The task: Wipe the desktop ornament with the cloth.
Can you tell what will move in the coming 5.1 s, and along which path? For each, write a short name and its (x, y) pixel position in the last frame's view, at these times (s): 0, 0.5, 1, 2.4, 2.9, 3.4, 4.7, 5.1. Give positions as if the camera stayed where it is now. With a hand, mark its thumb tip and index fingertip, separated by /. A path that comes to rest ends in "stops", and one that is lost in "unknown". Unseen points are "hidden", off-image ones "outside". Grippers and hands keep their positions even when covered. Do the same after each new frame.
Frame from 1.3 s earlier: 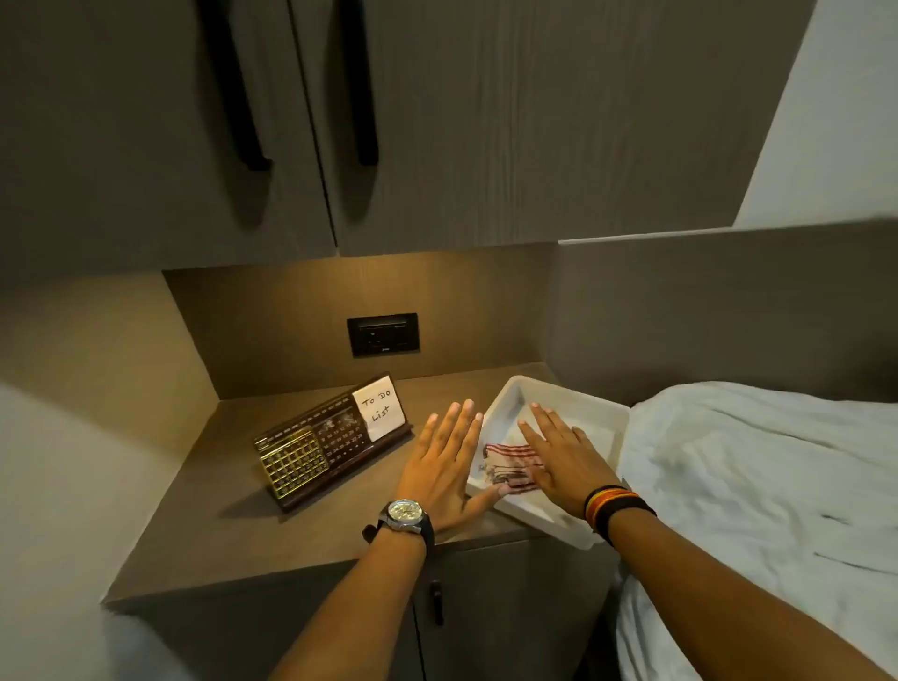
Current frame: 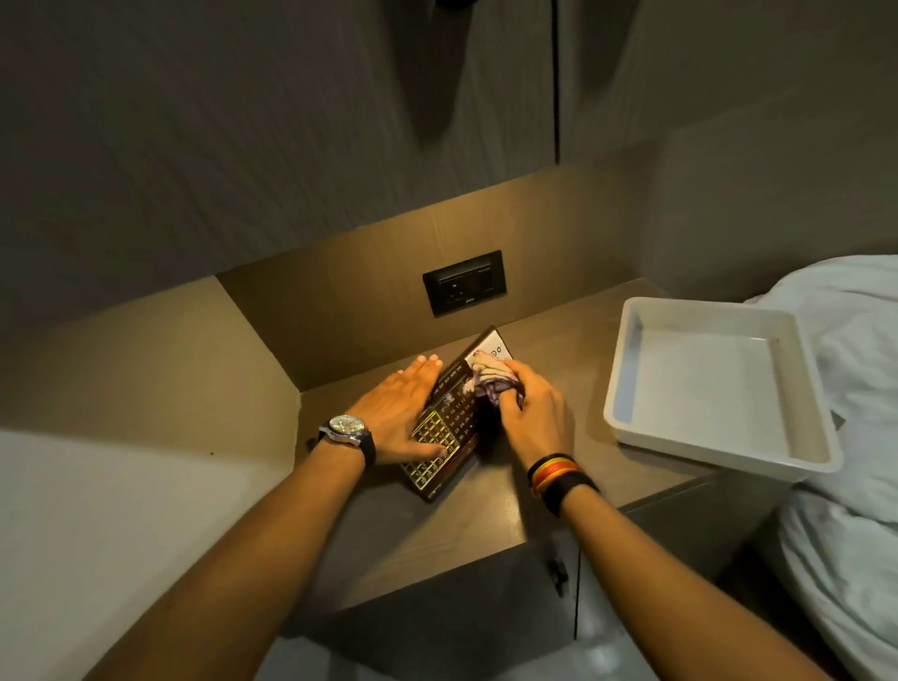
red and white striped cloth: (492, 378) (455, 391) (444, 399) (462, 407) (469, 407) (470, 411) (499, 440) (504, 442)
right hand: (509, 389)/(508, 363) (470, 424)/(477, 367) (449, 446)/(451, 384) (441, 453)/(473, 391) (456, 444)/(482, 383) (447, 450)/(484, 407) (469, 474)/(474, 428) (477, 477)/(475, 431)

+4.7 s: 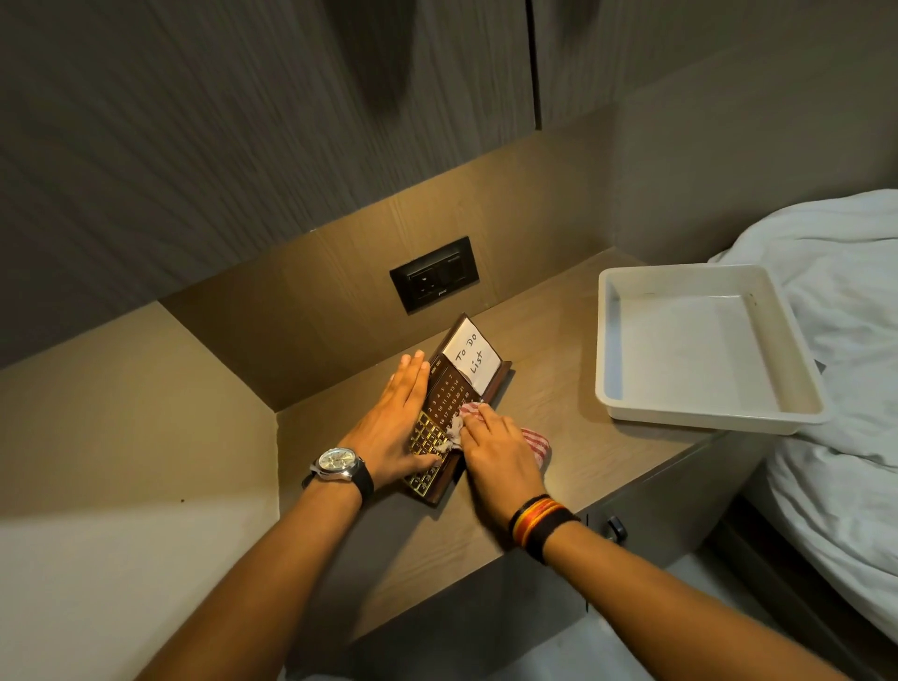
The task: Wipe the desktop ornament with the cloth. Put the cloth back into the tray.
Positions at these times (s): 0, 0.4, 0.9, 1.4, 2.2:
red and white striped cloth: (494, 435) (499, 436) (499, 433) (495, 438) (660, 314)
left hand: (443, 457)/(423, 357) (444, 457)/(422, 356) (444, 456)/(423, 356) (444, 457)/(421, 356) (698, 427)/(607, 332)
right hand: (466, 474)/(465, 425) (475, 476)/(466, 428) (466, 458)/(465, 399) (469, 461)/(460, 408) (685, 316)/(644, 293)

